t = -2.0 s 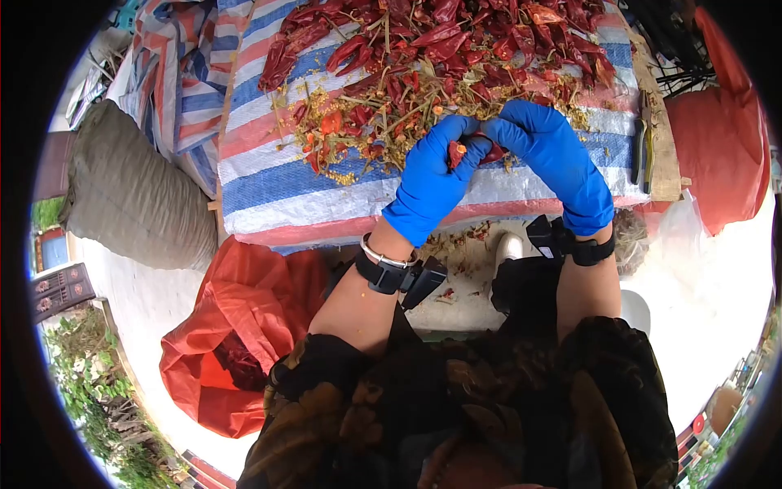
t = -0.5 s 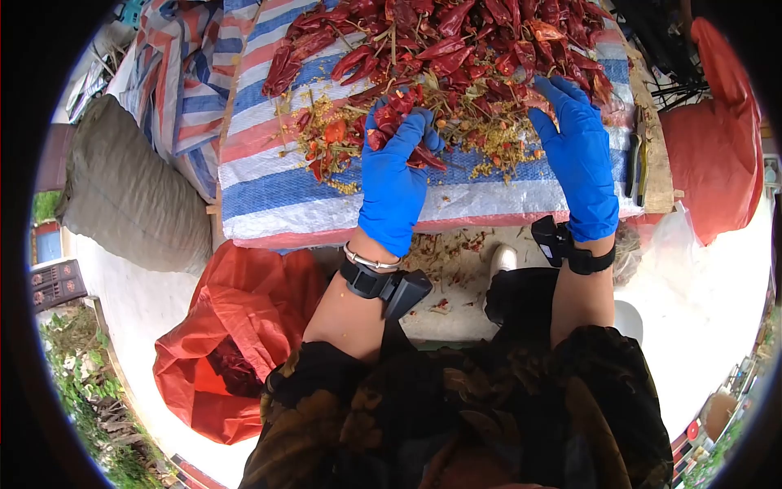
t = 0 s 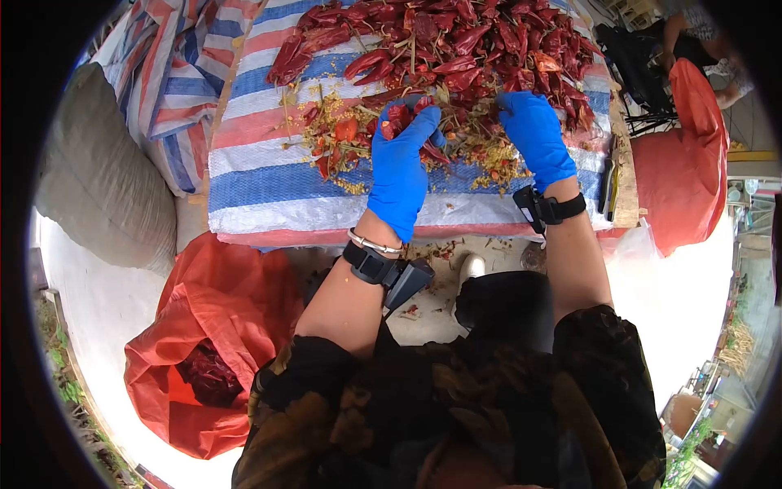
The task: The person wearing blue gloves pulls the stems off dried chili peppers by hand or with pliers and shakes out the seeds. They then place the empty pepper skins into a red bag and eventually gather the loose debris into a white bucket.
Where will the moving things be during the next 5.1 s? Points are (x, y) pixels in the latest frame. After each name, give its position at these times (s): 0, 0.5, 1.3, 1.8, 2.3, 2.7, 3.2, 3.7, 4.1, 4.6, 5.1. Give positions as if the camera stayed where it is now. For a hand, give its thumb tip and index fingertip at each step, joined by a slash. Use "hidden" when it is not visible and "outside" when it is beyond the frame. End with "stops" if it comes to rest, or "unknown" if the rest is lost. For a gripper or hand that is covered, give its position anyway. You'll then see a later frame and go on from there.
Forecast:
bunch of dried red chili peppers: (408, 125) (442, 120) (483, 150) (464, 142) (413, 111) (401, 110) (445, 121) (412, 116) (431, 122) (452, 132) (461, 143)
left hand: (431, 116)/(423, 103) (473, 132)/(459, 113) (493, 152)/(495, 137) (479, 145)/(484, 134) (428, 114)/(427, 100) (417, 112)/(407, 92) (467, 135)/(454, 105) (424, 118)/(425, 107) (437, 117)/(441, 109) (463, 140)/(452, 112) (466, 150)/(458, 123)
right hand: (509, 107)/(503, 88) (484, 121)/(476, 101) (512, 130)/(498, 136) (530, 128)/(528, 122) (475, 91)/(444, 55) (488, 114)/(480, 98) (490, 135)/(488, 119) (485, 105)/(460, 89) (484, 143)/(457, 126) (524, 148)/(508, 128) (491, 142)/(495, 132)

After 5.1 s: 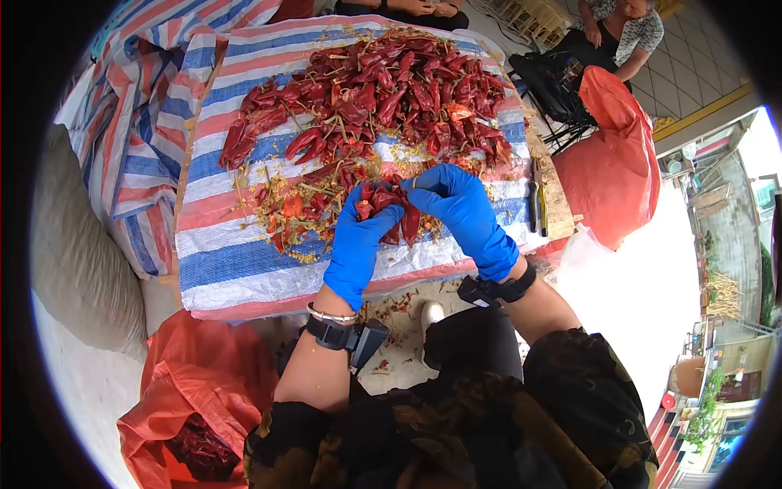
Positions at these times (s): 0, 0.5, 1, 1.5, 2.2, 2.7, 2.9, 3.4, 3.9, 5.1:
bunch of dried red chili peppers: (389, 203) (382, 208) (386, 217) (384, 220) (401, 225) (356, 207) (347, 201) (348, 201) (377, 203) (383, 217)
left hand: (394, 208)/(385, 186) (408, 217)/(395, 189) (410, 225)/(401, 205) (404, 231)/(400, 212) (425, 232)/(421, 212) (382, 199)/(383, 195) (368, 195)/(370, 192) (370, 195)/(376, 198) (400, 208)/(392, 192) (405, 218)/(400, 202)
right hand: (412, 197)/(415, 188) (407, 197)/(405, 194) (425, 193)/(402, 192) (437, 203)/(408, 196) (428, 205)/(420, 206) (464, 198)/(461, 177) (456, 193)/(454, 168) (431, 182)/(439, 176) (411, 200)/(406, 194) (427, 191)/(422, 205)

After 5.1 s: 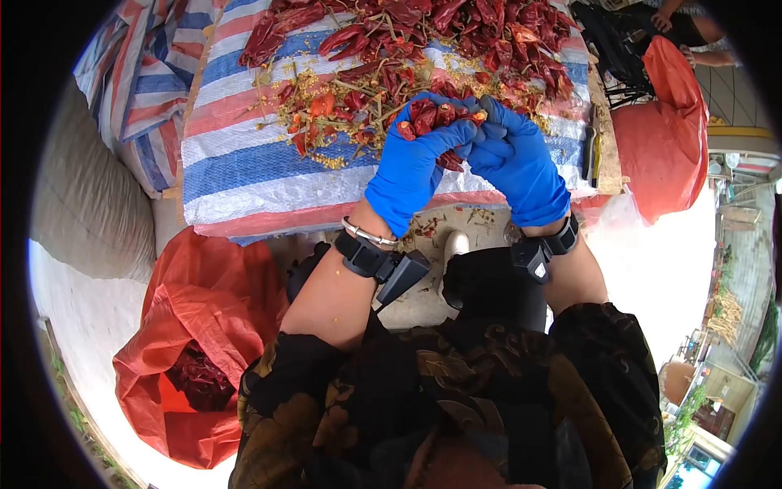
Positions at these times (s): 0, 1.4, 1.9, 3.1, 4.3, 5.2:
bunch of dried red chili peppers: (436, 121) (432, 119) (402, 112) (409, 106) (426, 107) (431, 112)
left hand: (465, 126)/(460, 106) (440, 105)/(446, 95) (419, 102)/(417, 92) (441, 109)/(421, 90) (443, 108)/(450, 94) (441, 105)/(450, 95)
right hand: (492, 102)/(484, 117) (490, 105)/(479, 120) (501, 73)/(505, 52) (459, 129)/(462, 109) (493, 70)/(492, 40) (482, 115)/(456, 80)

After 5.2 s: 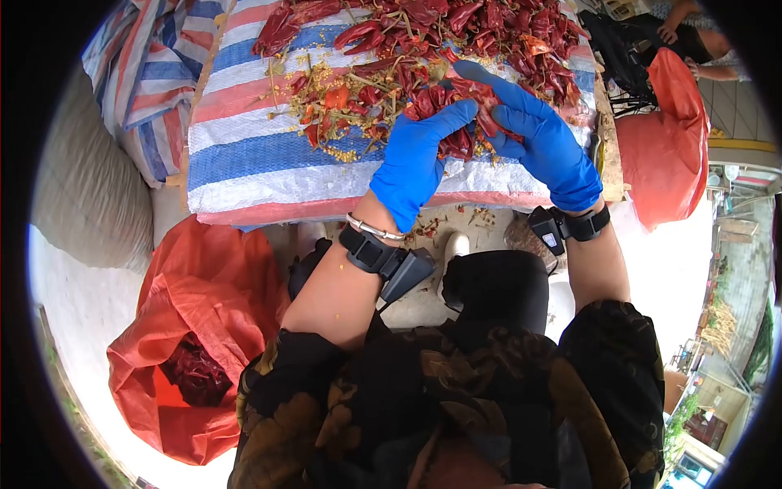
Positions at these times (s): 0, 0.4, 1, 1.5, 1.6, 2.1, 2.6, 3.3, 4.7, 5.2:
bunch of dried red chili peppers: (450, 110) (434, 121) (431, 110) (450, 113) (455, 114) (462, 125) (463, 142) (458, 138) (444, 136) (447, 137)
pliers with yellow and black handles: (599, 154) (599, 154) (599, 154) (599, 154) (599, 154) (599, 154) (599, 154) (599, 154) (587, 146) (540, 147)
left hand: (460, 104)/(468, 95) (438, 103)/(444, 94) (441, 102)/(436, 80) (468, 121)/(461, 96) (471, 125)/(462, 99) (480, 130)/(475, 106) (472, 131)/(473, 112) (455, 118)/(457, 100) (440, 107)/(458, 96) (447, 111)/(462, 97)
right hand: (500, 116)/(475, 80) (468, 121)/(459, 81) (481, 71)/(485, 65) (496, 103)/(486, 80) (503, 97)/(492, 75) (494, 102)/(486, 93) (499, 123)/(489, 109) (607, 148)/(610, 152) (612, 187)/(575, 169) (546, 176)/(551, 150)

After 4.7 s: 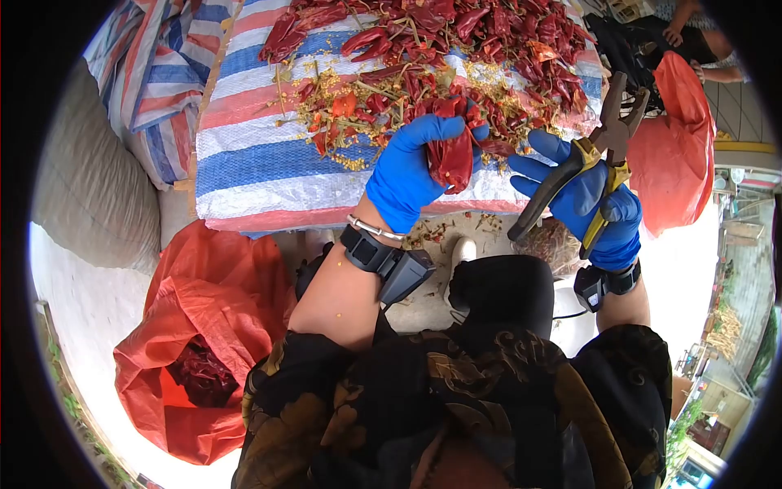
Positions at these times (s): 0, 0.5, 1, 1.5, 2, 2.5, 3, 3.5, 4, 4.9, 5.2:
bunch of dried red chili peppers: (451, 147) (454, 147) (457, 154) (460, 153) (468, 148) (459, 148) (454, 147) (444, 171) (337, 263) hidden hidden
pliers with yellow and black handles: (593, 159) (547, 156) (545, 160) (546, 170) (545, 169) (535, 189) (605, 156) stops
left hand: (447, 118)/(464, 106) (454, 122)/(469, 107) (460, 135)/(472, 116) (466, 136)/(475, 115) (486, 138)/(485, 125) (466, 133)/(472, 121) (450, 121)/(459, 117) (438, 141)/(451, 134) (305, 240)/(318, 221) (154, 406)/(153, 386) (156, 428)/(167, 388)
right hand: (616, 201)/(579, 182) (552, 186)/(557, 160) (546, 190)/(557, 167) (534, 194)/(534, 182) (533, 188)/(551, 167) (547, 199)/(520, 203) (597, 170)/(603, 166) (591, 160)/(601, 165) (607, 274)/(609, 264) (616, 308)/(613, 297) (613, 335)/(613, 327)

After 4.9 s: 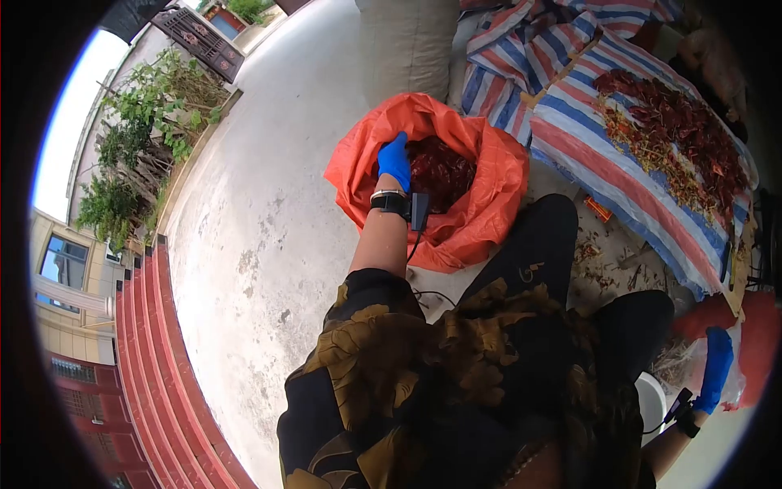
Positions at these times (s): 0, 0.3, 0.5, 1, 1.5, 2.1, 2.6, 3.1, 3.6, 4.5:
dark red dried chili pepper: hidden hidden hidden hidden hidden hidden hidden (710, 183) (715, 184) (679, 164)
left hand: (402, 130)/(404, 133) (391, 131)/(406, 147) (423, 113)/(427, 124) (671, 118)/(669, 122) (685, 184)/(689, 192) (678, 154)/(684, 160) (679, 150)/(684, 155) (676, 151)/(680, 153) (678, 153)/(682, 154) (674, 162)/(677, 152)
right hand: (713, 342)/(712, 333) (707, 352)/(709, 346) (709, 351)/(712, 347) (717, 317)/(729, 297) (727, 228)/(733, 220) (723, 161)/(736, 174) (691, 152)/(703, 147) (711, 179)/(720, 171) (713, 191)/(720, 192) (681, 174)/(682, 169)

